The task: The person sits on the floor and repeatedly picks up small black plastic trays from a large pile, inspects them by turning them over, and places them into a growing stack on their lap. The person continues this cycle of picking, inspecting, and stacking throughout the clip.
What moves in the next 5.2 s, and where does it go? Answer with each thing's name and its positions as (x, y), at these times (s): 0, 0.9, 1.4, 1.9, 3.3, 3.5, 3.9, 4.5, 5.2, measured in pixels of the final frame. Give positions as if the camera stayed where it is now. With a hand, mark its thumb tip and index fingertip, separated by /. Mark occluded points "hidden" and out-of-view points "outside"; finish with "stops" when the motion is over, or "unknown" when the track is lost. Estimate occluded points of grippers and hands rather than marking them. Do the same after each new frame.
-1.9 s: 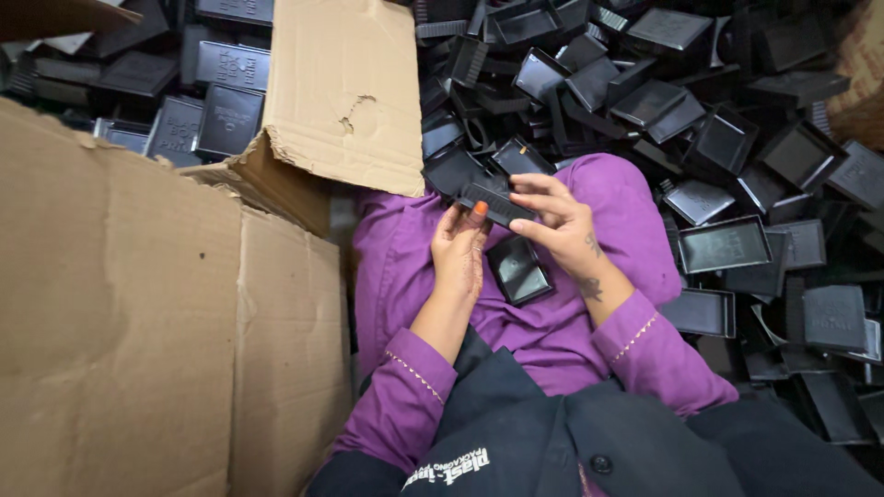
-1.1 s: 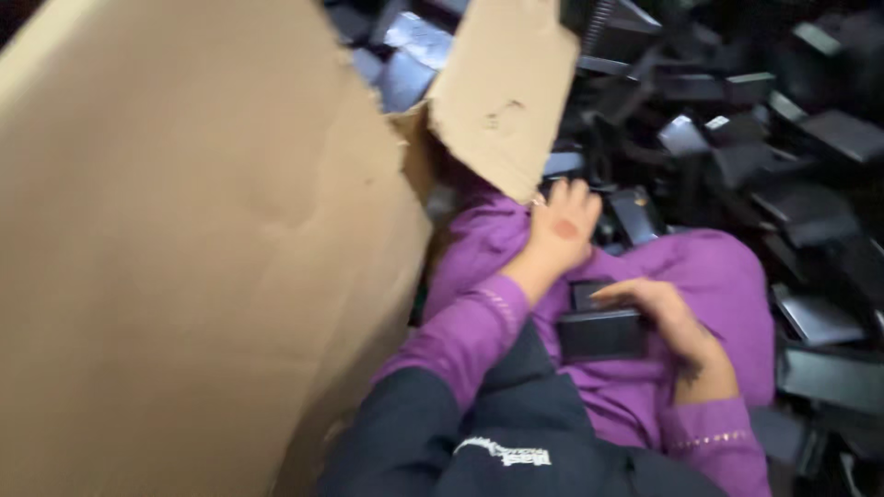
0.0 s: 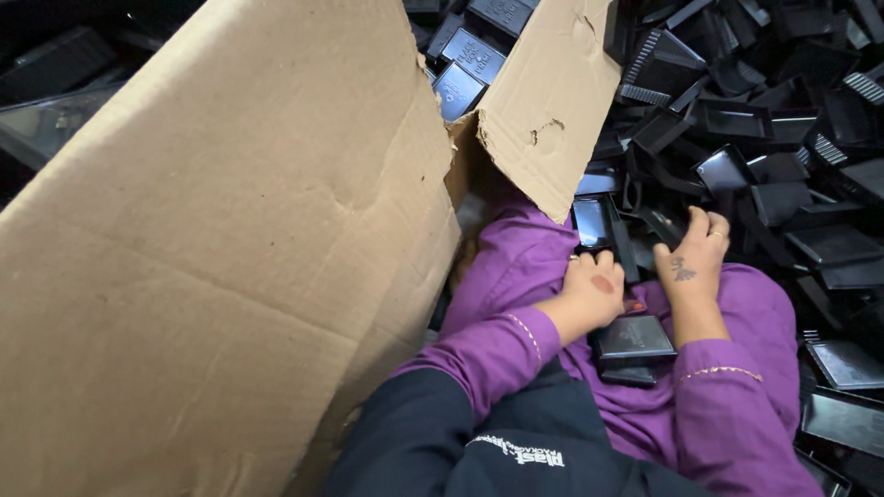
black plastic tray with embossed lettering: hidden hidden hidden hidden (694, 223) (714, 234) (666, 229) (625, 244) (634, 255)
glossy black plastic tray: hidden hidden hidden hidden hidden (615, 257) (626, 221) (612, 240) hidden
left hand: (635, 310)/(611, 273) (615, 266)/(607, 214) (610, 267)/(600, 239) (623, 259)/(597, 254) (590, 259)/(597, 218) (589, 266)/(604, 224) (635, 254)/(613, 201) (619, 263)/(607, 220) (626, 255)/(630, 222)
right hand: (659, 245)/(687, 209) (620, 270)/(638, 232) (636, 283)/(653, 263) (661, 273)/(666, 248) (687, 241)/(698, 240) (692, 240)/(703, 232) (661, 254)/(675, 215) (628, 269)/(644, 229) (641, 273)/(644, 227)

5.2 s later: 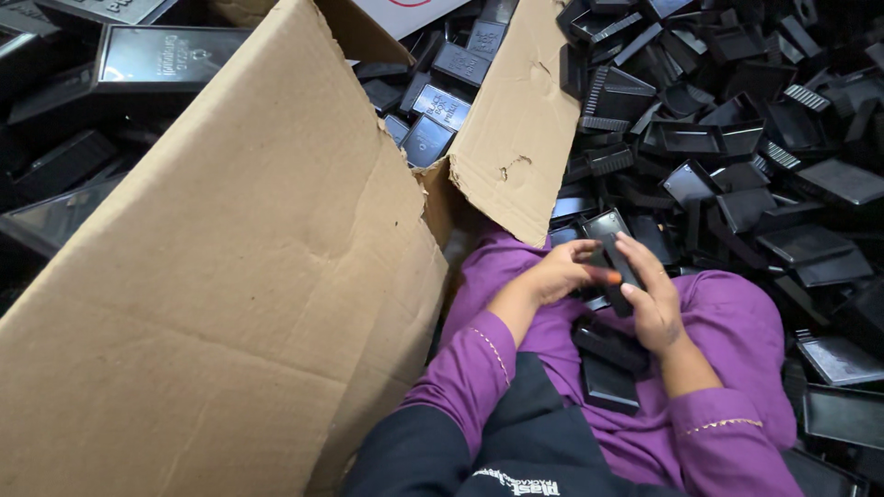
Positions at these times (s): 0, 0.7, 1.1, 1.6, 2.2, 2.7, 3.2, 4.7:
black plastic tray with embossed lettering: (616, 273) (606, 268) (607, 273) (601, 278) (590, 384) stops
black plastic tray: (606, 229) (606, 229) (606, 229) (606, 229) (606, 229) (616, 231) (563, 257) (612, 270)
left hand: (611, 274)/(611, 242) (598, 255)/(599, 248) (605, 264)/(598, 251) (594, 240)/(575, 256) (608, 260)/(593, 257) (603, 253)/(583, 228) (543, 219)/(566, 229) (588, 258)/(598, 236)
right hand: (625, 290)/(621, 245) (593, 298)/(611, 243) (595, 293)/(614, 247) (597, 291)/(607, 290) (634, 253)/(650, 243) (618, 247)/(620, 237) (689, 261)/(728, 237) (590, 296)/(591, 264)

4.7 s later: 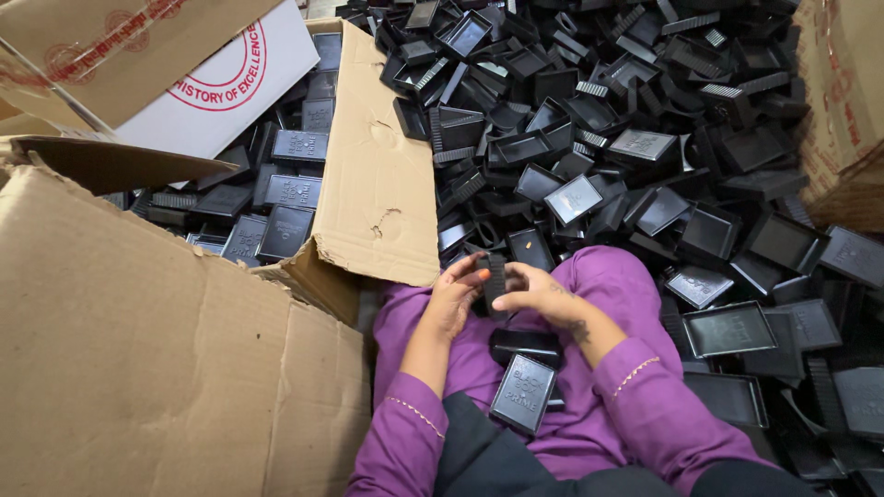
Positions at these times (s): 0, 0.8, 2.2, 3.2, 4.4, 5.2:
black plastic tray: (495, 283) (502, 299) (567, 400) stops
black plastic tray: hidden hidden hidden (453, 291) (482, 265) (496, 296)
shallow black plastic tray: (573, 199) (573, 199) (573, 199) (564, 212) (493, 267) hidden
left hand: (483, 274)/(485, 250) (496, 290)/(493, 261) (476, 262)/(483, 257) (425, 257)/(456, 263) (475, 281)/(465, 247) (481, 285)/(488, 267)
right hand: (498, 307)/(490, 277) (500, 319)/(489, 297) (572, 223)/(603, 193) (547, 223)/(571, 204) (490, 280)/(498, 262) (488, 282)/(483, 260)

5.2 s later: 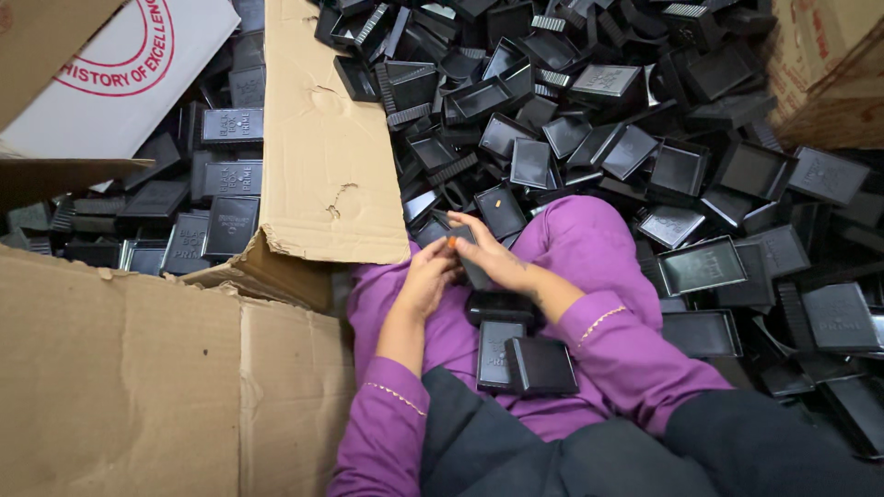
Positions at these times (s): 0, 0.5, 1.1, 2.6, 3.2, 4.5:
black plastic tray: (472, 258) (482, 267) (512, 350) (533, 332) stops
stack of black plastic trays: hidden hidden hidden (462, 235) (458, 231) (487, 300)
left hand: (455, 249)/(460, 229) (490, 281)/(501, 267) (460, 302)/(522, 289) (433, 235)/(422, 225) (450, 246)/(439, 221) (495, 261)/(511, 260)
right hand: (460, 245)/(453, 223) (480, 226)/(491, 240) (512, 184)/(511, 191) (477, 223)/(469, 215) (462, 251)/(471, 199) (472, 237)/(485, 261)

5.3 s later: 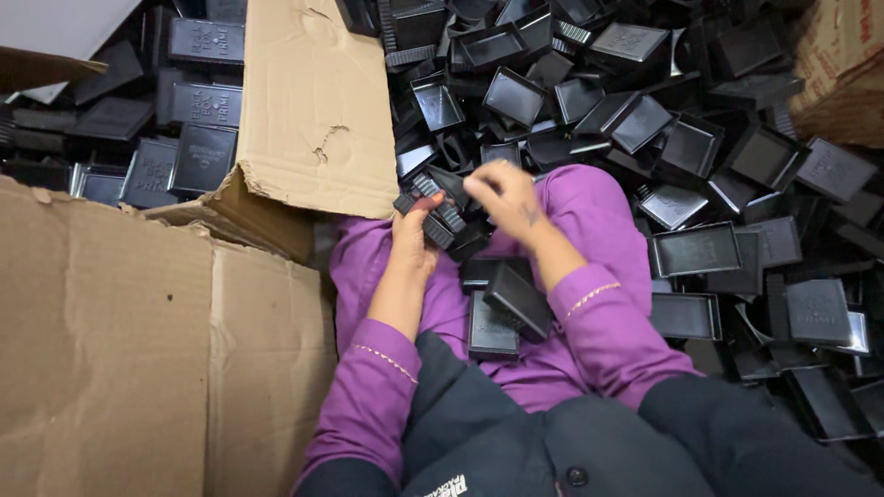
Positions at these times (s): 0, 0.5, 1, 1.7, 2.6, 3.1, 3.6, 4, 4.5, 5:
black plastic tray with embossed lettering: (490, 327) (490, 327) (490, 327) (490, 327) (490, 327) (490, 327) (490, 327) (490, 327) (490, 280) (525, 299)
stack of black plastic trays: (430, 214) (440, 219) (453, 222) (443, 219) (462, 252) (531, 161) (474, 192) (565, 179) (528, 340) (564, 313)
shallow black plastic tray: (500, 157) (481, 178) (461, 199) hidden hidden hidden hidden hidden hidden hidden
left hand: (436, 199)/(430, 188) (446, 201)/(432, 186) (458, 209)/(441, 184) (440, 201)/(425, 178) (404, 201)/(433, 181) (493, 248)/(465, 229) (443, 207)/(436, 185) (499, 257)/(473, 252) (497, 278)/(494, 250) (538, 316)/(522, 261)
right hand: (468, 194)/(478, 181) (496, 167)/(494, 175) (468, 193)/(459, 190) (463, 220)/(448, 187) (462, 269)/(441, 197) (532, 145)/(529, 138) (478, 183)/(476, 174) (575, 184)/(567, 152) (553, 386)/(520, 291) (540, 366)/(590, 275)

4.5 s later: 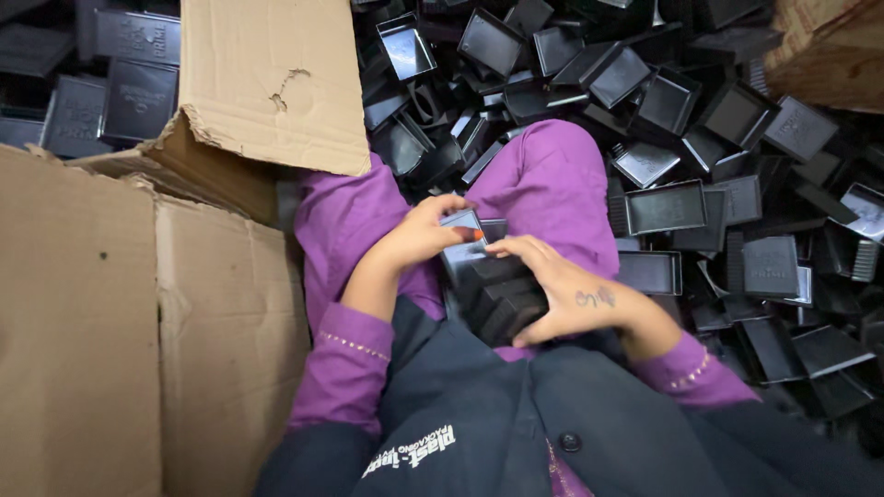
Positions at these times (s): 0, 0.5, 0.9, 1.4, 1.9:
black plastic tray with embossed lettering: (463, 237) (494, 253) (487, 244) (502, 237) (522, 245)
stack of black plastic trays: (500, 298) (536, 272) (644, 250) hidden hidden
left hand: (471, 238)/(468, 209) (510, 274)/(495, 219) (481, 256)/(476, 224) (488, 269)/(478, 245) (458, 261)/(439, 223)
right hand: (524, 342)/(493, 250) (511, 323)/(562, 234) (572, 289)/(692, 203) (782, 79)/outside (509, 235)/(495, 227)

